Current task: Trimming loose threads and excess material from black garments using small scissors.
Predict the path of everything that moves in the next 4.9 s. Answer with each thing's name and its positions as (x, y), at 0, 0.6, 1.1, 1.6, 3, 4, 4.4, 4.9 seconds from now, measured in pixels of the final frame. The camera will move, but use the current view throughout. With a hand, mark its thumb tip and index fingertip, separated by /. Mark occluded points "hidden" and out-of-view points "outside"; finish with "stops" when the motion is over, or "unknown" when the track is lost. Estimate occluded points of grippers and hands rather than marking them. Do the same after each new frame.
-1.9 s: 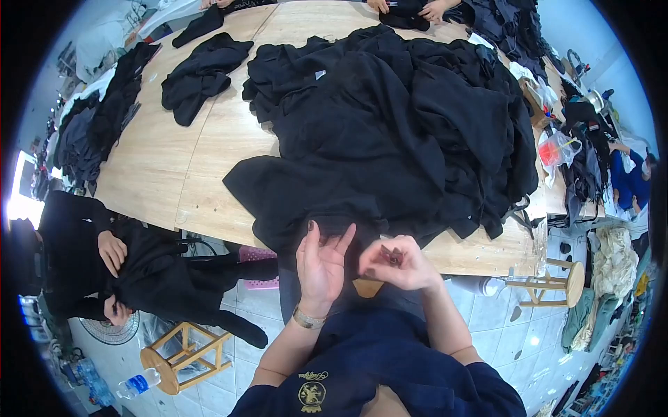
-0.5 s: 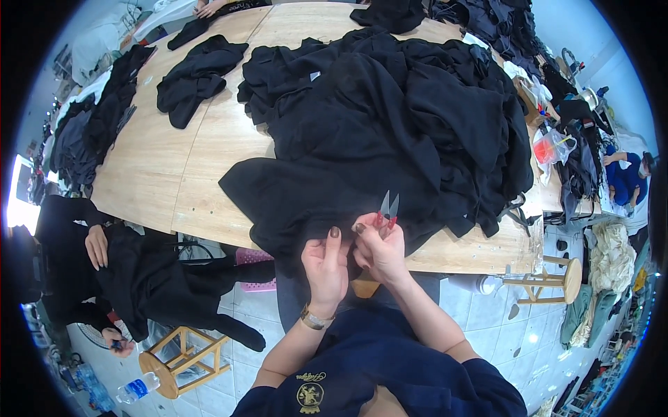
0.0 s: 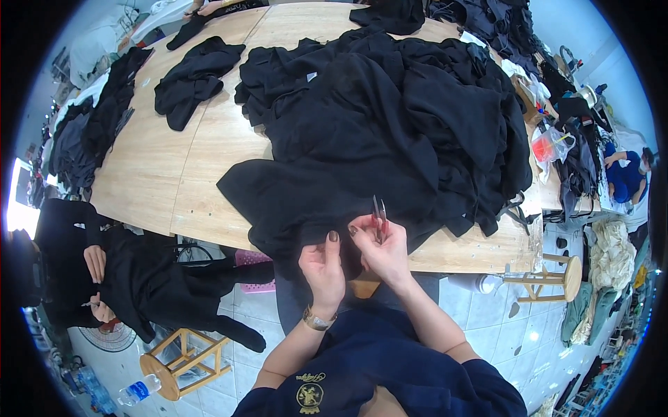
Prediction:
small red-handled thread snips: (380, 219) (385, 217) (376, 232) (365, 232) (362, 233) (389, 236) (357, 240) (366, 229)
right hand: (355, 230)/(353, 230) (357, 230)/(356, 230) (363, 231)/(366, 228) (359, 236)/(373, 231) (350, 238)/(353, 235) (362, 240)/(365, 239) (350, 240)/(353, 231) (357, 235)/(365, 230)

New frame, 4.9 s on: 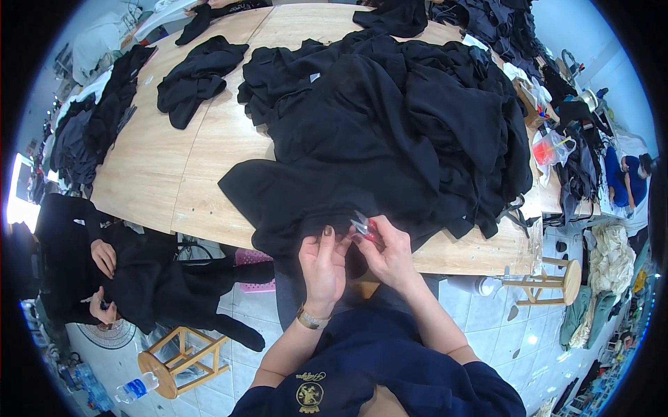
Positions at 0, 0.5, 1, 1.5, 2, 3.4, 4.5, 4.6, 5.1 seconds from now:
right hand: (358, 235)/(365, 231) (352, 241)/(371, 235) (352, 244)/(374, 240) (351, 247)/(374, 240) unknown

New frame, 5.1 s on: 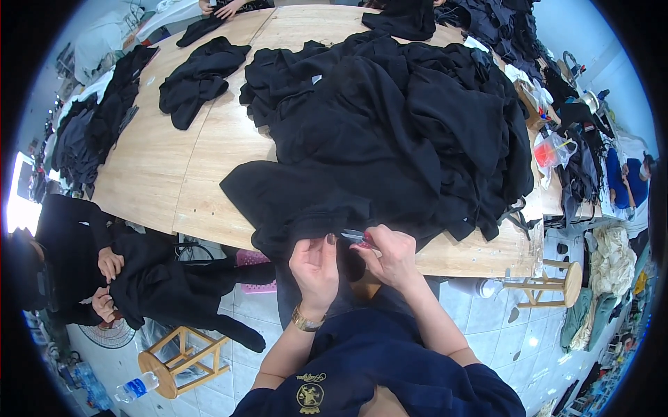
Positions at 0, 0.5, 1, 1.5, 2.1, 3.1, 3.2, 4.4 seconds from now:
small red-handled thread snips: (361, 238) (358, 239) (368, 225) (370, 227) (363, 238) (356, 239) (356, 239) (348, 256)
right hand: (355, 247)/(369, 238) (353, 249)/(366, 240) (350, 234)/(350, 229) (355, 233)/(354, 232) (355, 248)/(370, 242) (353, 249)/(367, 244) (353, 250)/(367, 243) (346, 248)/(346, 239)

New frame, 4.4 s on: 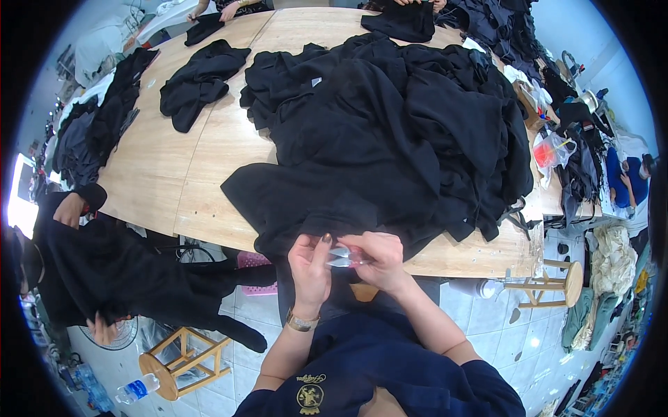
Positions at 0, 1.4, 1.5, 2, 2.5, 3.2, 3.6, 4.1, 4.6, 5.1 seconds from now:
small red-handled thread snips: (349, 256) (362, 220) (356, 223) (349, 234) (346, 276) (360, 268) (356, 235) (356, 235) (366, 229) (356, 238)
left hand: (325, 242)/(327, 230) (312, 231)/(325, 222) (330, 239)/(332, 226) (333, 237)/(330, 226) (310, 226)/(322, 227) (315, 223)/(322, 220) (311, 227)/(318, 224) (318, 231)/(318, 227) (320, 228)/(322, 224) (308, 228)/(317, 226)
right hand: (346, 249)/(347, 239) (344, 228)/(360, 238) (339, 226)/(355, 235) (348, 227)/(359, 234) (335, 264)/(338, 259) (342, 265)/(349, 265) (347, 245)/(365, 237) (345, 247)/(365, 239) (354, 239)/(364, 233) (343, 250)/(363, 245)

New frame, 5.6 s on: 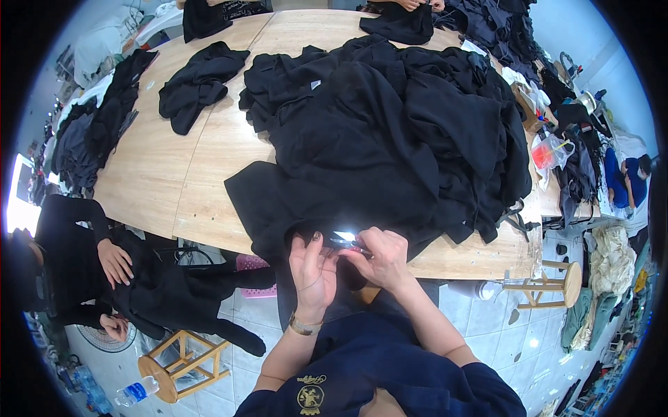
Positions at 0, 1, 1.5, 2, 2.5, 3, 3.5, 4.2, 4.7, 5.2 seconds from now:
small red-handled thread snips: (352, 242) (349, 285) (361, 220) (358, 222) (347, 244) (364, 250) (352, 241) (355, 238) (343, 234) (345, 232)
left hand: (314, 237)/(316, 229) (315, 228)/(306, 212) (322, 234)/(313, 219) (322, 232)/(317, 221) (320, 232)/(320, 227) (307, 227)/(310, 222) (308, 229)/(310, 218) (316, 232)/(304, 218) (325, 239)/(315, 233) (320, 235)/(316, 230)
right hand: (340, 254)/(362, 246) (338, 280)/(344, 276) (347, 232)/(350, 237) (346, 236)/(349, 240) (341, 234)/(341, 223) (343, 259)/(361, 245) (342, 250)/(362, 242) (343, 250)/(363, 241) (344, 236)/(348, 234) (339, 236)/(347, 239)

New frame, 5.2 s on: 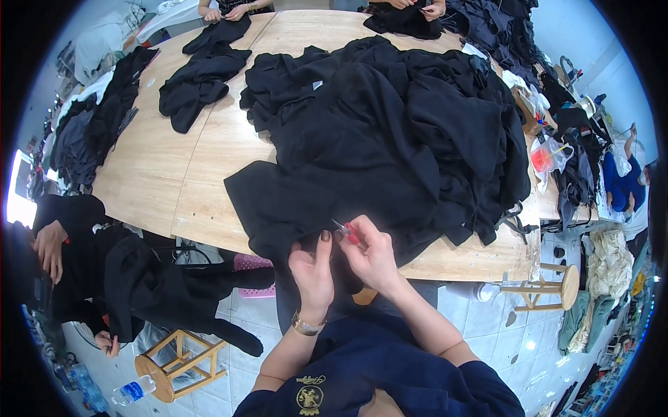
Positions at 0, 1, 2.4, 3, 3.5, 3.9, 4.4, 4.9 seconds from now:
small red-handled thread snips: (348, 232) (356, 241) (356, 243) (354, 242) (356, 243) (357, 242) (366, 236) (358, 243)
right hand: (341, 237)/(349, 239) (346, 250)/(367, 245) (346, 251)/(365, 247) (347, 251)/(364, 246) (344, 252)/(364, 247) (344, 253)/(362, 247) (355, 242)/(368, 240) (348, 252)/(367, 246)

